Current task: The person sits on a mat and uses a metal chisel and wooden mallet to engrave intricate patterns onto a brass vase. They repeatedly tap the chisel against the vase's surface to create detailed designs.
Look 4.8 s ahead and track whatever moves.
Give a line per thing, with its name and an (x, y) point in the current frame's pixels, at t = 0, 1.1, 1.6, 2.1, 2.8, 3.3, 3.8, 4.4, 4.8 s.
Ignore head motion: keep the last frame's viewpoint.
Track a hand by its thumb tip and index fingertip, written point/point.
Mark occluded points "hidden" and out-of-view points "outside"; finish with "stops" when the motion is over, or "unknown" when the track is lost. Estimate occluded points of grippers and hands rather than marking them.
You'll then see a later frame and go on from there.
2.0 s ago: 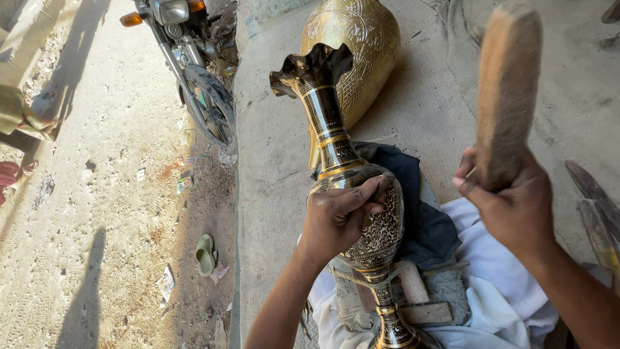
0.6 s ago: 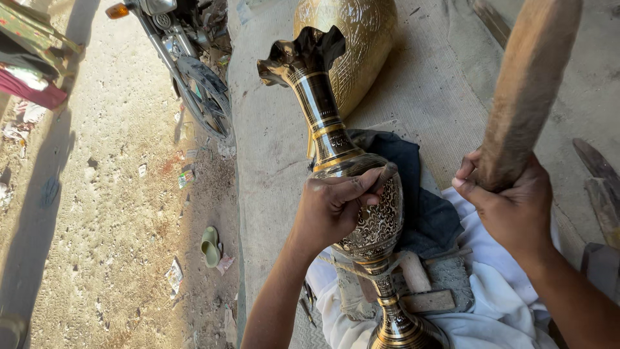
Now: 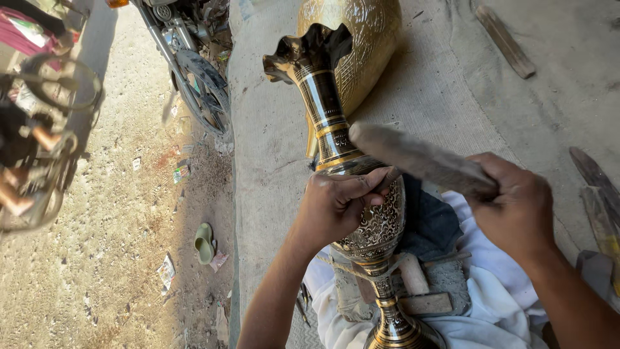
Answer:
wooden mallet stick: (426, 162) (505, 126) (554, 109) (450, 172) (495, 136) (438, 187) (473, 187) (470, 192) (450, 201)
small metal chisel: (386, 181) (390, 174) (391, 174) (373, 167) (383, 184) (381, 187) stops
left hand: (378, 198)/(390, 168) (374, 195)/(389, 167) (370, 196)/(387, 169) (370, 190)/(373, 154) (370, 197)/(386, 173) (372, 199)/(386, 175) (373, 203)/(390, 175) stops
right hand: (459, 186)/(465, 170) (474, 195)/(480, 170) (480, 189)/(498, 173) (448, 218)/(467, 204) (468, 199)/(480, 172) (473, 209)/(479, 193) (477, 218)/(486, 195) (487, 224)/(497, 200) (492, 220)/(499, 205)

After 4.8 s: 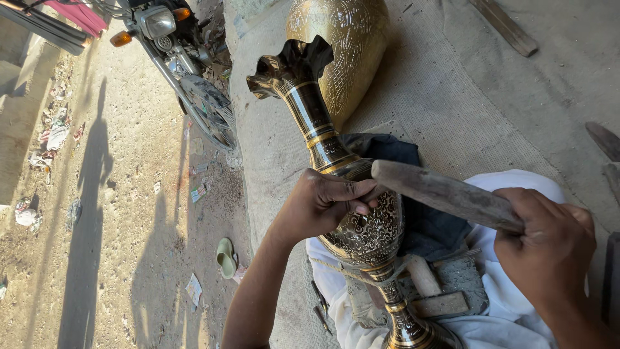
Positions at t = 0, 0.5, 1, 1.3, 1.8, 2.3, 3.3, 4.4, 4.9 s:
wooden mallet stick: (449, 196) (469, 189) (440, 185) (455, 184) (454, 180) (511, 178) (472, 200) (513, 201) (500, 208)
small metal chisel: (374, 194) (377, 190) (384, 184) (387, 187) (395, 185) (402, 189) (405, 195) stops
left hand: (364, 207)/(380, 181) (363, 204)/(381, 177) (371, 199)/(389, 173) (367, 201)/(391, 175) (371, 205)/(397, 179) (381, 205)/(406, 180) (380, 213)/(407, 188) (387, 212)/(411, 192) (387, 212)/(409, 195)
right hand: (495, 212)/(500, 196) (494, 213)/(501, 200) (494, 218)/(481, 184) (486, 200)/(492, 176) (482, 218)/(488, 198) (475, 211)/(483, 194) (473, 211)/(486, 200) stops

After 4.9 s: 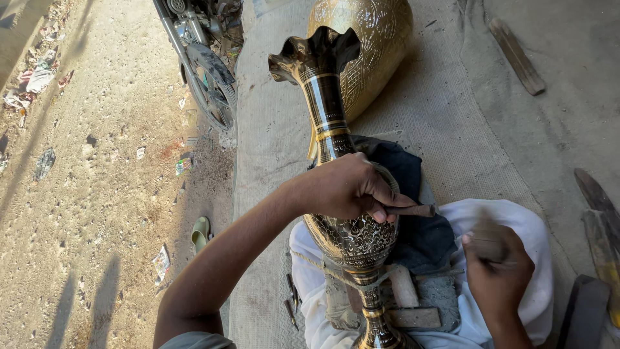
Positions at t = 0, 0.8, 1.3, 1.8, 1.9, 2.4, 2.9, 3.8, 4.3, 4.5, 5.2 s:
wooden mallet stick: (488, 238) (461, 217) (499, 235) (480, 218) (551, 231) (419, 220) (446, 227) (466, 244) (433, 250) (446, 251) (485, 248)
small metal chisel: (410, 210) (417, 215) (417, 220) (405, 188) (366, 166) (377, 217) (367, 221) stops
left hand: (385, 222)/(410, 209) (392, 223)/(422, 211) (391, 225)/(423, 217) (385, 206)/(411, 184) (361, 195)/(375, 161) (359, 228)/(380, 210) (347, 222)/(373, 214) stops
right hand: (466, 238)/(479, 230) (468, 236)/(483, 223) (463, 229)/(478, 227) (467, 240)/(480, 233) (468, 237)/(483, 236) (451, 259)/(458, 224) (460, 253)/(472, 232) (468, 269)/(478, 245) (477, 269)/(481, 253) (478, 269)/(485, 250) (478, 264)/(485, 247)

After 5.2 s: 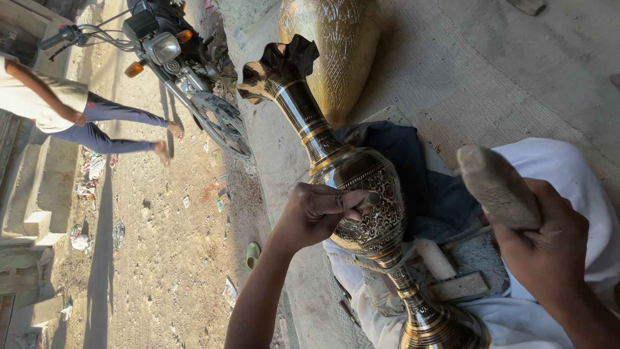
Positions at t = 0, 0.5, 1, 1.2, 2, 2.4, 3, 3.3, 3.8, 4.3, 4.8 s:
wooden mallet stick: (499, 188) (444, 190) (471, 189) (438, 181) (466, 173) (446, 182) (451, 185) (463, 180) (524, 163) (450, 189) (455, 184)
small metal chisel: (366, 202) (368, 200) (375, 201) (382, 197) (382, 193) (378, 192) (378, 192) (380, 189) stops
left hand: (348, 210)/(366, 193) (351, 210)/(372, 188) (352, 210)/(376, 190) (359, 211)/(381, 188) (362, 209)/(382, 183) (363, 207)/(379, 179) (363, 205)/(380, 176) (364, 203)/(380, 174) (361, 203)/(380, 177) (361, 204)/(381, 184) (365, 205)/(383, 177)
right hand: (498, 207)/(498, 188) (490, 207)/(491, 176) (481, 202)/(485, 184) (486, 211)/(478, 177) (491, 193)/(501, 168) (488, 197)/(489, 168) (492, 206)/(492, 182) (481, 206)/(485, 187) (492, 202)/(498, 178) (484, 206)/(488, 182) (481, 204)/(491, 186)

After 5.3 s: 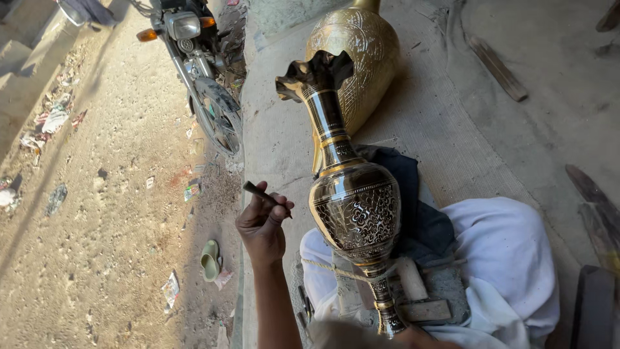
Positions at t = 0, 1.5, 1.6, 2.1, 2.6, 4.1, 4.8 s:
wooden mallet stick: hidden (441, 120) (409, 129) (353, 133) (340, 109) (352, 153) (353, 155)
small metal chisel: (266, 199) (333, 184) (333, 185) (333, 185) (333, 185) (337, 185) (339, 187)
left hand: (281, 208)/(266, 185) (342, 198)/(326, 172) (339, 198)/(325, 173) (337, 201)/(324, 177) (337, 200)/(324, 176) (341, 199)/(328, 175) (339, 201)/(330, 176)
right hand: (419, 296)/(417, 264) (428, 190)/(435, 152) (438, 188)/(439, 148) (424, 130)/(389, 103) (389, 145)/(380, 130) (412, 141)/(382, 133) (420, 144)/(389, 135)

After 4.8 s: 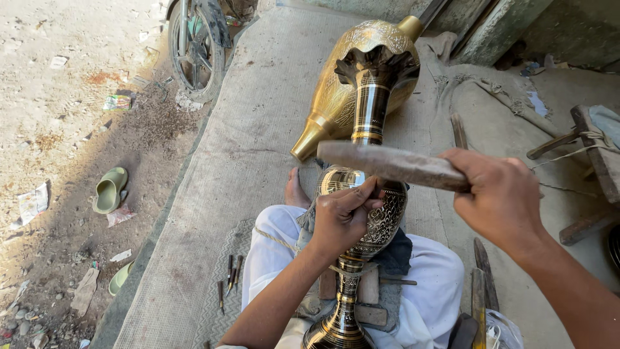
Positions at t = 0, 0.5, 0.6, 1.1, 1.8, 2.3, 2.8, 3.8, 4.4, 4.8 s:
wooden mallet stick: (395, 166) (388, 167) (410, 144) (401, 153) (406, 174) (401, 201) (463, 120) (412, 114) (399, 170) (399, 137)
small metal chisel: (377, 188) (376, 191) (379, 186) (378, 186) (370, 191) (364, 187) (359, 184) (366, 185) (367, 190) (369, 183)
left hand: (364, 199)/(379, 175) (364, 202)/(379, 178) (366, 203)/(379, 178) (364, 201)/(379, 176) (362, 203)/(377, 183) (360, 204)/(373, 202) (357, 198)/(364, 173) (369, 198)/(374, 180) stops
right hand: (461, 186)/(441, 166) (453, 192)/(438, 174) (446, 170)/(447, 149) (448, 190)/(445, 165) (459, 213)/(452, 179) (455, 243)/(459, 214) (463, 178)/(471, 166) (452, 163)/(453, 152) (454, 183)/(442, 156) (449, 169)/(449, 154)

